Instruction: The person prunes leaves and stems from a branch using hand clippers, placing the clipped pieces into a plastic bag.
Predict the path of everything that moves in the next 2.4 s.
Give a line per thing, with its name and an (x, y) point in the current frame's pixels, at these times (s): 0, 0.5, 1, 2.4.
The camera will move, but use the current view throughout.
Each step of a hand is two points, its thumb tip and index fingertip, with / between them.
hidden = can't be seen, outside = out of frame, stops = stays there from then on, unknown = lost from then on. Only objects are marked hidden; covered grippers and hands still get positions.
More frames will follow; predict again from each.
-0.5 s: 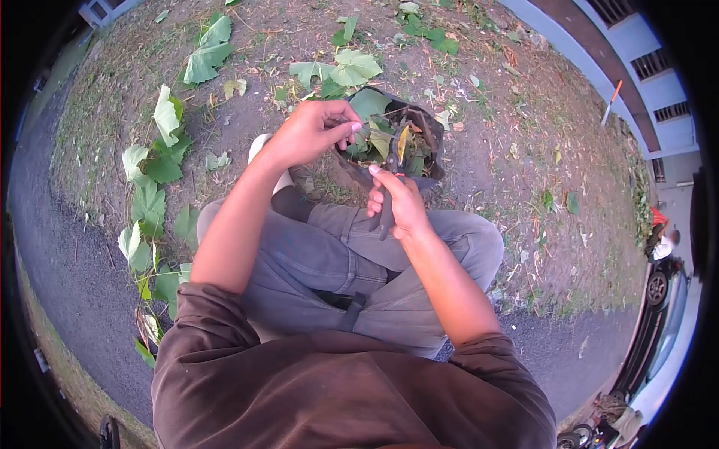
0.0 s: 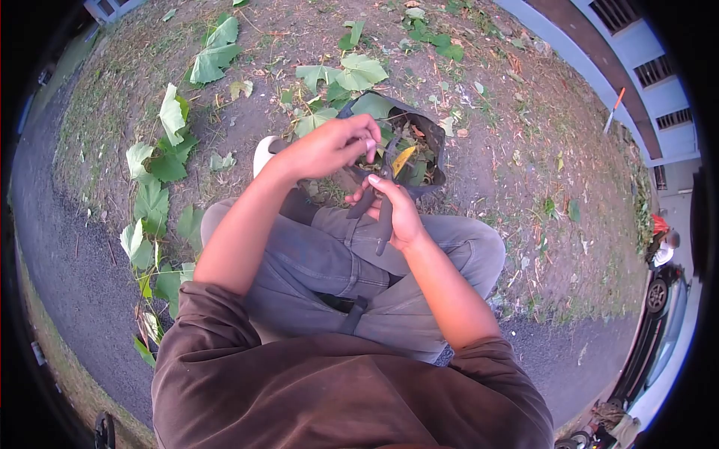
hand clippers with yellow blade: (384, 189) (390, 184) (394, 189) (413, 258)
left hand: (370, 138)/(374, 135) (374, 151)/(374, 141) (357, 135)/(358, 129) (294, 309)/(296, 303)
right hand: (376, 175)/(364, 190) (378, 173)/(375, 190) (396, 177)/(376, 185) (422, 234)/(392, 244)

